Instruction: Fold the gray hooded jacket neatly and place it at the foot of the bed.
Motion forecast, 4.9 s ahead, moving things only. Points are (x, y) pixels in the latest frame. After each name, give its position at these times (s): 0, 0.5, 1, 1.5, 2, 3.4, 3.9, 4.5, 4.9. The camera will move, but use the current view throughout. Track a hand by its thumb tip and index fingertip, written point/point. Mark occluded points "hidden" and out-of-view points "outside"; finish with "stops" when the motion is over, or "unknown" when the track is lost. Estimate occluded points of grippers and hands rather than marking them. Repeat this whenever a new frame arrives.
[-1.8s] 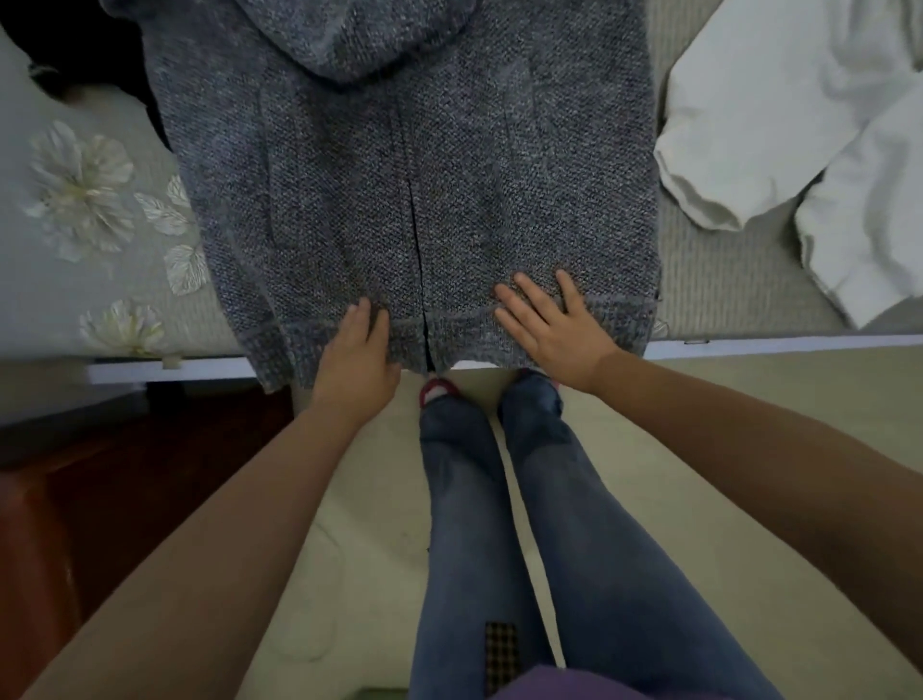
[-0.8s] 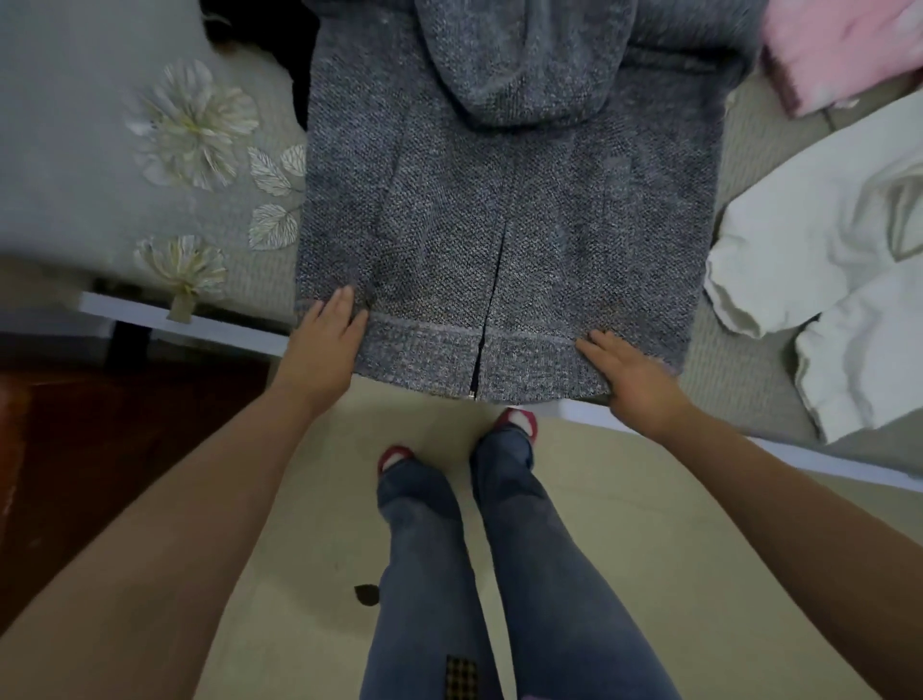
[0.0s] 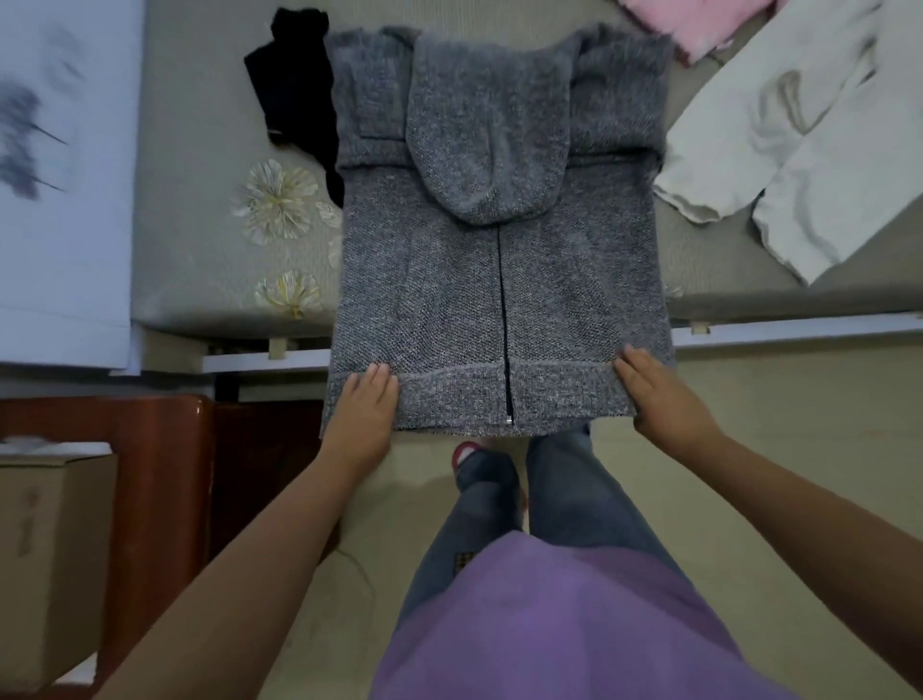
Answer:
gray hooded jacket: (499, 238) (499, 156) (499, 138) (497, 163) (497, 169) outside hidden hidden hidden
left hand: (381, 395)/(391, 363) (354, 145)/(363, 104) (386, 19)/(379, 25) (441, 19)/(421, 26) (458, 90)/(439, 55) outside unknown
right hand: (662, 425)/(629, 370) (654, 154)/(638, 123) (621, 25)/(624, 13) (561, 32)/(572, 24) (537, 86)/(545, 40) outside unknown

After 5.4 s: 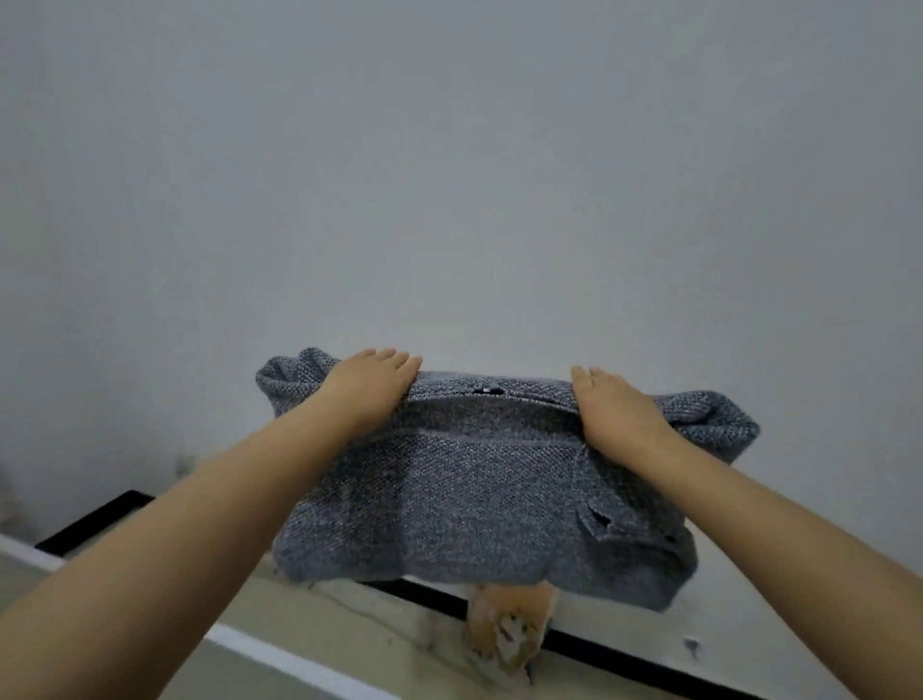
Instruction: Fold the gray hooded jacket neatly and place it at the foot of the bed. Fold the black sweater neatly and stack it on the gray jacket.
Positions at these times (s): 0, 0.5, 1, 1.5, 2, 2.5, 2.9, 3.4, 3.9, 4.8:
gray hooded jacket: (487, 483) (384, 367) (338, 339) (213, 355) (34, 374) outside outside outside outside outside
left hand: (389, 372)/(427, 337) (315, 312)/(331, 289) (271, 298)/(281, 281) (148, 314)/(147, 296) outside outside outside outside outside outside
right hand: (602, 396)/(576, 350) (440, 312)/(422, 290) (376, 295)/(360, 286) (246, 304)/(222, 293) (78, 313)/(51, 311) outside outside outside outside outside

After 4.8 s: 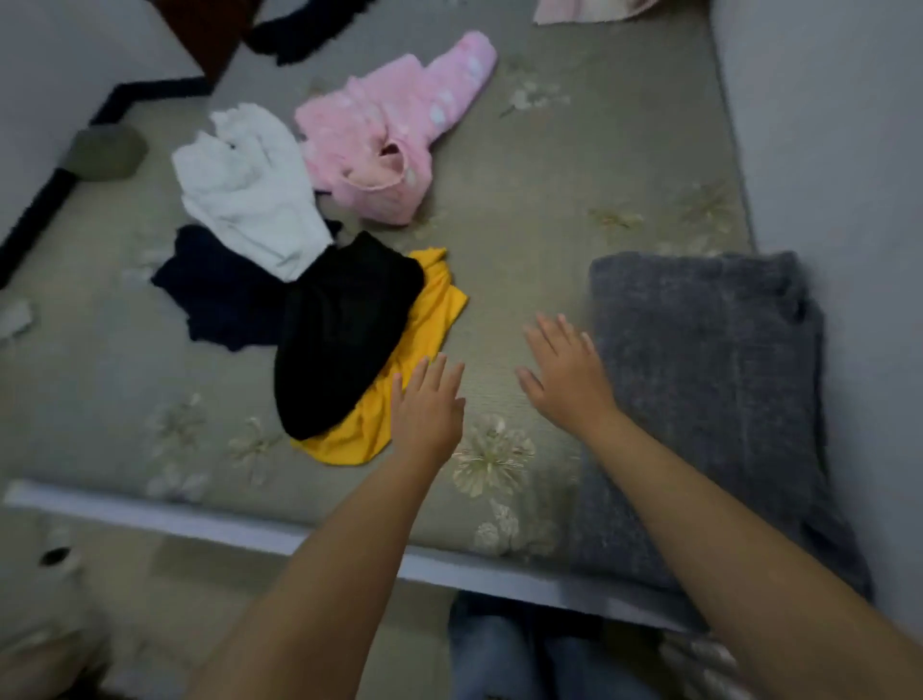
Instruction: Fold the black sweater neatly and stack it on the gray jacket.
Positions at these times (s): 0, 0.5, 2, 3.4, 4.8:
black sweater: (343, 329) (343, 329) (343, 329) (299, 340) (273, 345)
left hand: (458, 387)/(457, 348) (195, 578)/(176, 535) (228, 407)/(237, 387) (265, 384)/(284, 368) (220, 445)/(256, 440)
right hand: (519, 373)/(530, 343) (296, 470)/(329, 448) (300, 420)/(321, 418) (285, 467)/(282, 474) (287, 426)/(283, 412)

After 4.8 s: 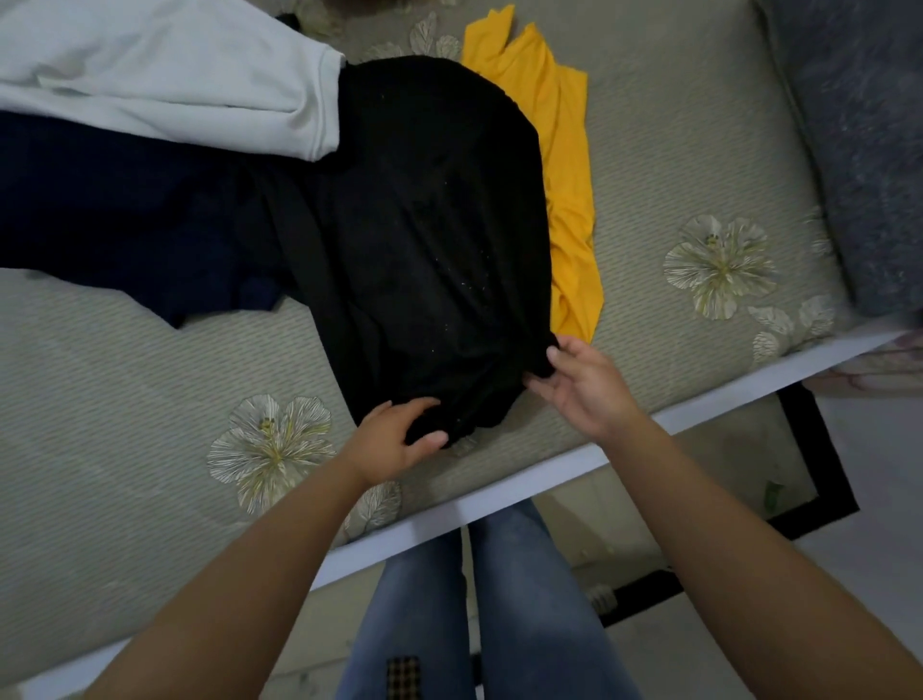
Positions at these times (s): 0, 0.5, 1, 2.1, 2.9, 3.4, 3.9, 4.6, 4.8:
black sweater: (430, 245) (406, 242) (389, 259) (432, 262) (484, 206) outside hidden (264, 297) (268, 400)
left hand: (453, 431)/(441, 402) (307, 406)/(312, 396) (393, 435)/(364, 369) (418, 392)/(425, 364) (518, 270)/(494, 248) unknown
right hand: (538, 351)/(524, 335) (480, 367)/(483, 326) (486, 380)/(489, 377) (503, 425)/(547, 402) (684, 297)/(675, 300) unknown

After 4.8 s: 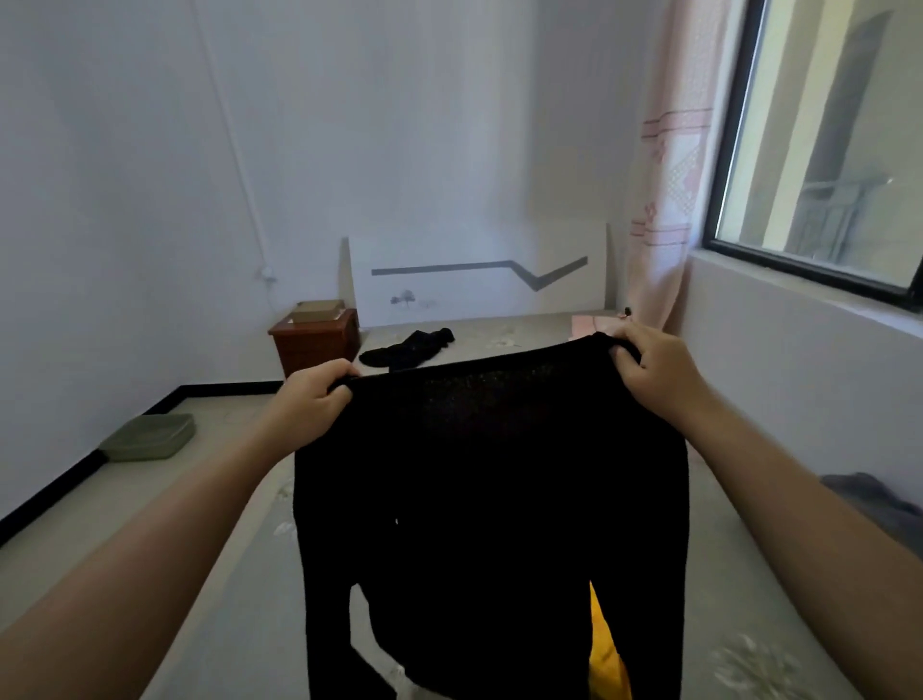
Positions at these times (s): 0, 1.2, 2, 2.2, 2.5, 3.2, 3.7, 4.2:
black sweater: (487, 520) (399, 631) (352, 606) (352, 600) (363, 628) (386, 631) (399, 588) (400, 605)
left hand: (350, 383)/(370, 388) (246, 517)/(260, 502) (153, 414)/(151, 402) (228, 446)/(222, 452) (284, 505)/(250, 520) (314, 527)/(316, 531) (347, 509)/(335, 487) (350, 662)/(356, 633)
right hand: (608, 342)/(602, 340) (536, 449)/(538, 439) (521, 375)/(518, 367) (482, 414)/(490, 411) (474, 469)/(479, 473) (470, 516)/(472, 515) (456, 495)/(458, 472) (437, 643)/(439, 619)

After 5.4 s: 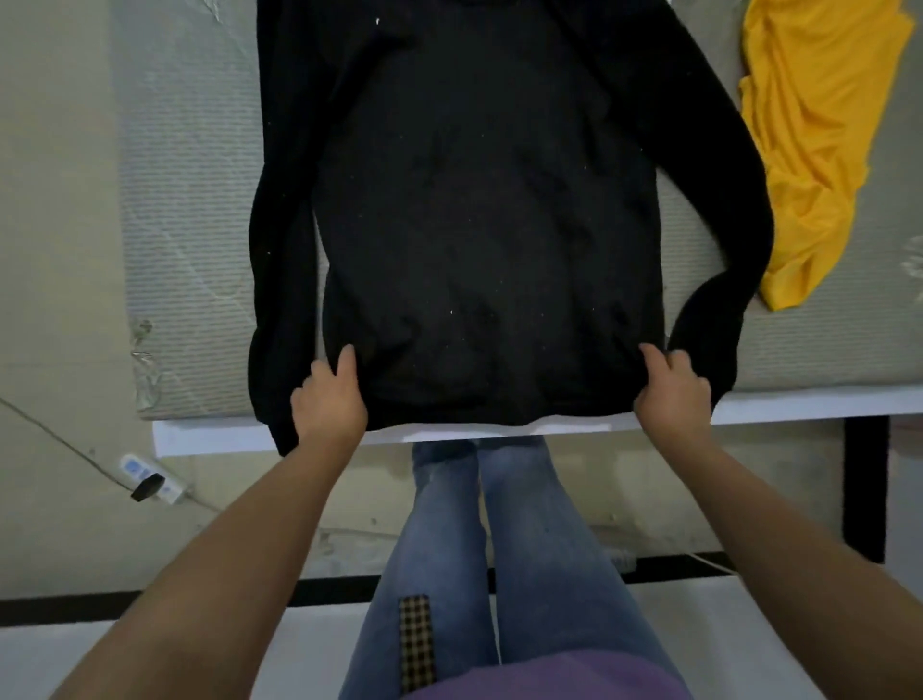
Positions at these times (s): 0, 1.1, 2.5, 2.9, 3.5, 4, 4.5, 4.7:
black sweater: (490, 209) (484, 205) (476, 119) (489, 118) (502, 152) (484, 118) (507, 142) (500, 147)
left hand: (342, 389)/(339, 340) (299, 351)/(268, 310) outside outside (263, 153)/(266, 153) (151, 160)/(155, 167) (232, 219)/(195, 198) (224, 202)/(206, 194)
right hand: (652, 392)/(650, 344) (534, 344)/(525, 314) outside outside (455, 195)/(446, 168) (453, 201)/(438, 159) (447, 206)/(436, 160) (449, 212)/(441, 163)

